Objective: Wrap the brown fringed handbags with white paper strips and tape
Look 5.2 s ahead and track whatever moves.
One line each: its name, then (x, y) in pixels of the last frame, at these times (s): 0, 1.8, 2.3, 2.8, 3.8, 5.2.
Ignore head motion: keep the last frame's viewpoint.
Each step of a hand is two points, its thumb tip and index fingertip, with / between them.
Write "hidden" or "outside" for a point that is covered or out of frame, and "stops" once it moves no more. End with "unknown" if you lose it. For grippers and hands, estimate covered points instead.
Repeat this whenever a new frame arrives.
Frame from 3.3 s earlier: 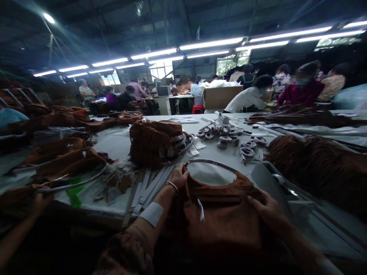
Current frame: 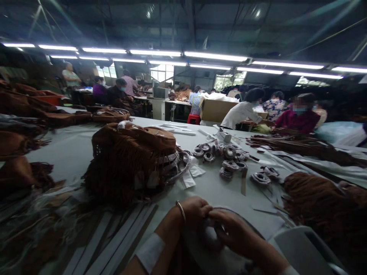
brown fringed handbag: (244, 264) (262, 248) (258, 243) (261, 248) (264, 254) (263, 246)
coiled strap wrapped in white paper: (211, 233) (214, 213) (214, 214) (214, 214) (214, 215) (218, 213)
paper strip with brown backing: (244, 186) (244, 186) (244, 186) (246, 195) (222, 234) (221, 231)
left hand: (211, 208)/(208, 218) (214, 205)/(210, 205) (213, 205)/(209, 205) (214, 204)/(209, 205) (214, 202)/(211, 202) (216, 204)/(214, 204)
right hand: (220, 232)/(207, 223) (238, 189)/(241, 191) unknown

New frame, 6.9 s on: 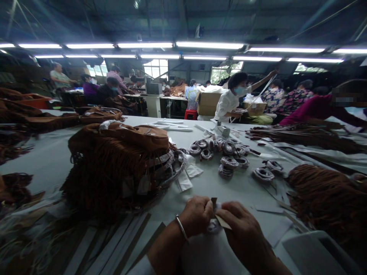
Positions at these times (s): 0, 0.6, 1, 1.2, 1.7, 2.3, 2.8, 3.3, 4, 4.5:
brown fringed handbag: (275, 265) hidden hidden hidden hidden hidden hidden (263, 267) (263, 272) outside
coiled strap wrapped in white paper: (213, 224) (216, 228) (217, 222) (217, 222) (219, 226) (217, 222) (219, 221) (218, 222) (219, 225) (218, 221)
paper strip with brown backing: (220, 218) (220, 202) (220, 201) (220, 201) (221, 202) (214, 201) (219, 204) (218, 203) (220, 206) (215, 215)
left hand: (212, 202)/(210, 216) (221, 215)/(218, 220) (217, 218)/(215, 222) (217, 218)/(215, 222) (221, 220)/(220, 219) (219, 215)/(220, 217) (220, 221)/(221, 221) (215, 219)/(214, 225) (221, 231)/(214, 229) (213, 223)/(212, 232)
right hand: (224, 218)/(213, 217) (215, 207)/(215, 212) (215, 206)/(216, 213) (215, 208)/(216, 213) (216, 205)/(217, 214) (214, 199)/(212, 201) (215, 204)/(221, 216) (213, 207)/(219, 217) (214, 213)/(215, 220) (219, 215)/(213, 219)

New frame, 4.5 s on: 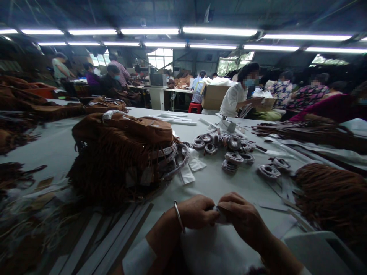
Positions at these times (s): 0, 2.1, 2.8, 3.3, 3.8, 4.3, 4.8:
brown fringed handbag: (258, 270) hidden outside hidden hidden hidden hidden
coiled strap wrapped in white paper: (221, 215) hidden (246, 274) outside outside outside outside
paper strip with brown backing: (218, 209) hidden (247, 243) outside outside outside outside

